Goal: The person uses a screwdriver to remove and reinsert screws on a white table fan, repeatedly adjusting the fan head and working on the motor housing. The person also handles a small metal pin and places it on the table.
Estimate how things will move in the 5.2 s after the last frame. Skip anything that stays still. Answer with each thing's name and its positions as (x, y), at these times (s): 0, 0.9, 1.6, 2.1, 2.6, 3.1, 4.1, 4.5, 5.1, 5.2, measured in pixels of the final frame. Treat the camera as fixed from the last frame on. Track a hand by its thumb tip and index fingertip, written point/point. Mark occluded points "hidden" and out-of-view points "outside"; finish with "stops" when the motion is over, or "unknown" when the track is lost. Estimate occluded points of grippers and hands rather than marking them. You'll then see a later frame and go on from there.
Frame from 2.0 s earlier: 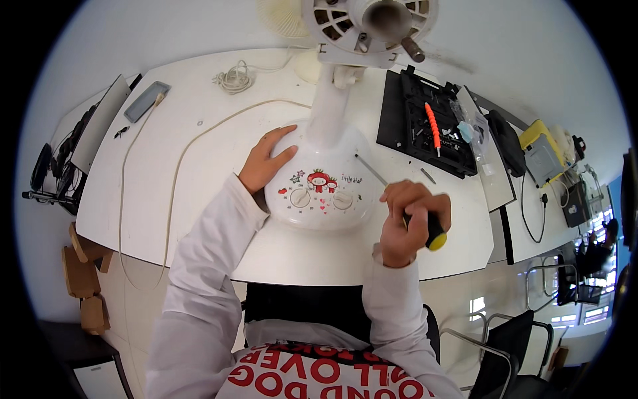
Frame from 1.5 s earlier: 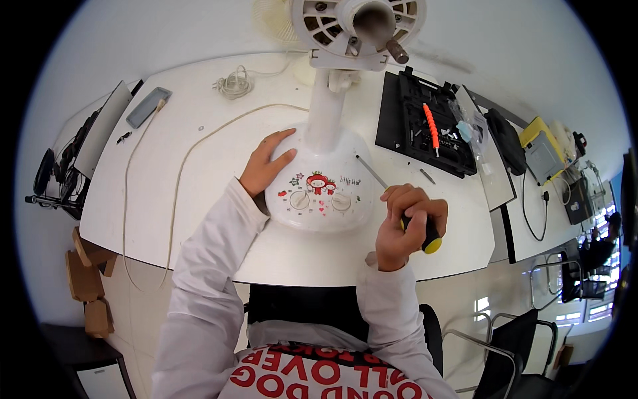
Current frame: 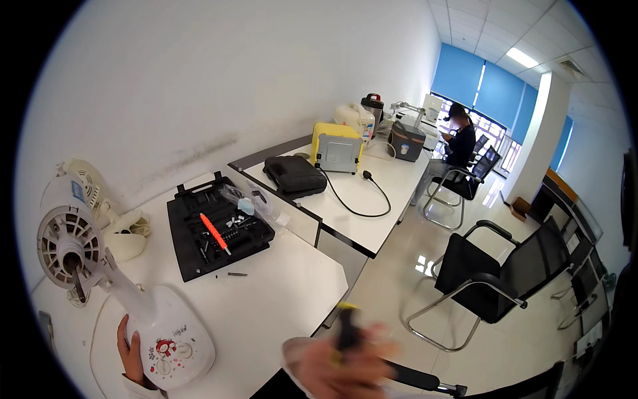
black and yellow screwdriver: (347, 327) (471, 313) (247, 352) (239, 352) (233, 358) (236, 351) (230, 351) (224, 350) (231, 366) (233, 370)
right hand: (298, 388)/(321, 382) outside/(449, 394) (304, 353)/(300, 351) (285, 354)/(287, 349) (273, 372)/(280, 359) (273, 378)/(275, 371) (242, 383)/(254, 378) (229, 384)/(241, 379) outside outside

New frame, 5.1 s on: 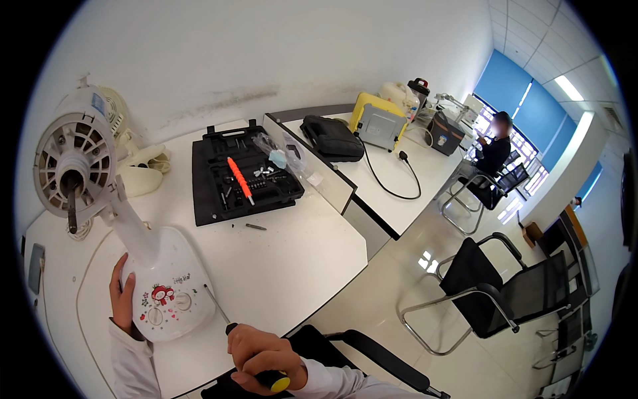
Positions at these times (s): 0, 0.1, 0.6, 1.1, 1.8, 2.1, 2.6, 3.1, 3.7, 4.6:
black and yellow screwdriver: (234, 330) (236, 336) (483, 357) (229, 349) (242, 362) (241, 361) (231, 365) (252, 369) (193, 311) (196, 289)
left hand: (131, 277)/(128, 256) (131, 277)/(127, 256) (137, 275)/(130, 257) (141, 274)/(133, 256) (149, 281)/(138, 261) (149, 281)/(137, 262) unknown
right hand: (228, 372)/(251, 373) (230, 379)/(252, 379) outside (294, 384)/(293, 359) (307, 390)/(303, 371) (301, 390)/(302, 364) (269, 395)/(277, 371) (286, 395)/(269, 380) (224, 392)/(258, 370) (220, 357)/(226, 362)

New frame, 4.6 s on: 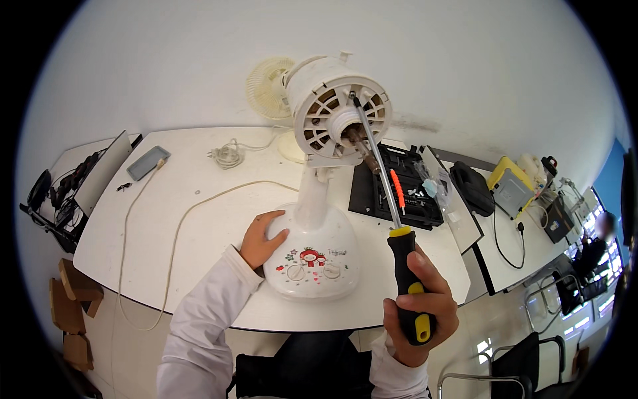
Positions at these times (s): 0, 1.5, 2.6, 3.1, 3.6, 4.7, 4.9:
black and yellow screwdriver: (402, 237) (388, 227) (435, 203) (428, 202) (446, 209) (396, 226) (420, 214)
white table fan: (313, 194) (310, 189) (311, 188) (305, 188) (289, 166) (309, 191) (316, 190)
small metal screw: (353, 94) (346, 89) (345, 88) (342, 87) hidden hidden (352, 91)
left hand: (284, 232)/(281, 212) (284, 233)/(278, 212) (286, 233)/(280, 212) (281, 232)/(276, 211) (272, 227)/(271, 207) (281, 231)/(277, 210) (287, 233)/(281, 212)
right hand: (373, 299)/(398, 295) (336, 334)/(403, 291) (444, 324)/(513, 279) (451, 300)/(471, 265) (401, 320)/(459, 271) (362, 342)/(443, 319) (392, 333)/(459, 325)

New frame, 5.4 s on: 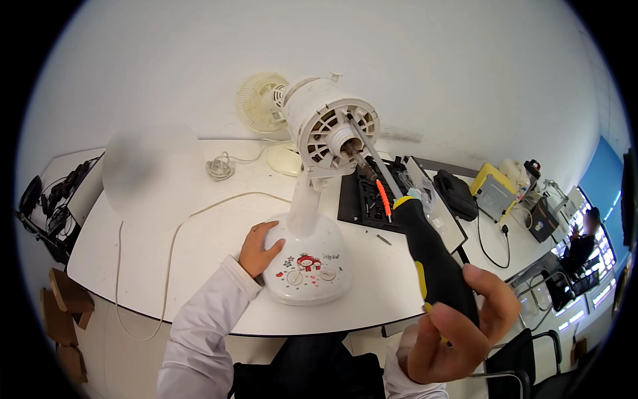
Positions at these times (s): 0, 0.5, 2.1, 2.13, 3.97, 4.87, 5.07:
black and yellow screwdriver: (409, 210) (422, 210) (409, 216) (412, 218) (417, 212) stops
right hand: (416, 317)/(447, 304) (430, 311)/(469, 295) (411, 295)/(463, 311) (414, 298)/(467, 314) (413, 295)/(477, 298) (415, 312)/(494, 320) (413, 311)/(497, 300)

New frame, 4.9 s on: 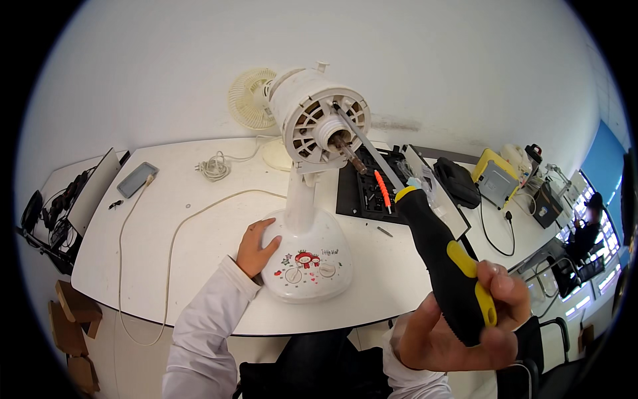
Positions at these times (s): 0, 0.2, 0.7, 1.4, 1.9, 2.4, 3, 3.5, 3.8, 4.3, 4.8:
black and yellow screwdriver: (412, 202) (407, 202) (411, 206) (415, 201) (406, 204) (414, 204) (412, 207) (428, 200) (450, 220) (453, 226) (419, 203)
white table fan: hidden (300, 197) (300, 197) (300, 197) (300, 197) (300, 197) (306, 191) (308, 195) (324, 201) (320, 171) (304, 191)
right hand: (411, 313)/(495, 325) (409, 312)/(499, 304) (396, 326)/(551, 303) (410, 307)/(541, 293) (408, 328)/(515, 278) (417, 312)/(507, 287) (411, 283)/(480, 314) (409, 297)/(493, 328) (408, 291)/(488, 332) (429, 312)/(491, 296) (443, 295)/(501, 297)

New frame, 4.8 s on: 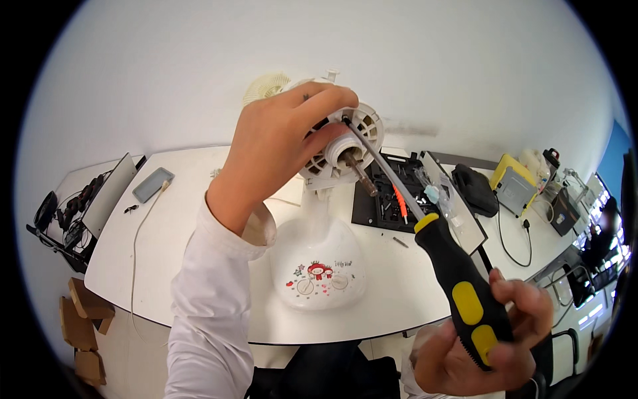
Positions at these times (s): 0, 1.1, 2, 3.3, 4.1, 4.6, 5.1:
black and yellow screwdriver: (432, 231) (447, 235) (453, 217) (504, 236) (509, 234) (507, 234) (514, 235)
white table fan: (316, 207) (318, 203) (319, 209) (330, 208) stops
left hand: (334, 127)/(345, 106) (338, 128)/(345, 97) (336, 129)/(343, 116) (335, 116)/(341, 116) (330, 119)/(336, 117) (329, 125)/(331, 121) (325, 122)/(335, 115)
right hand: (450, 324)/(504, 340) (488, 349)/(554, 293) (487, 296)/(522, 269) (521, 322)/(551, 296) (525, 317)/(551, 293) (522, 314)/(549, 291) (529, 315)/(552, 291)

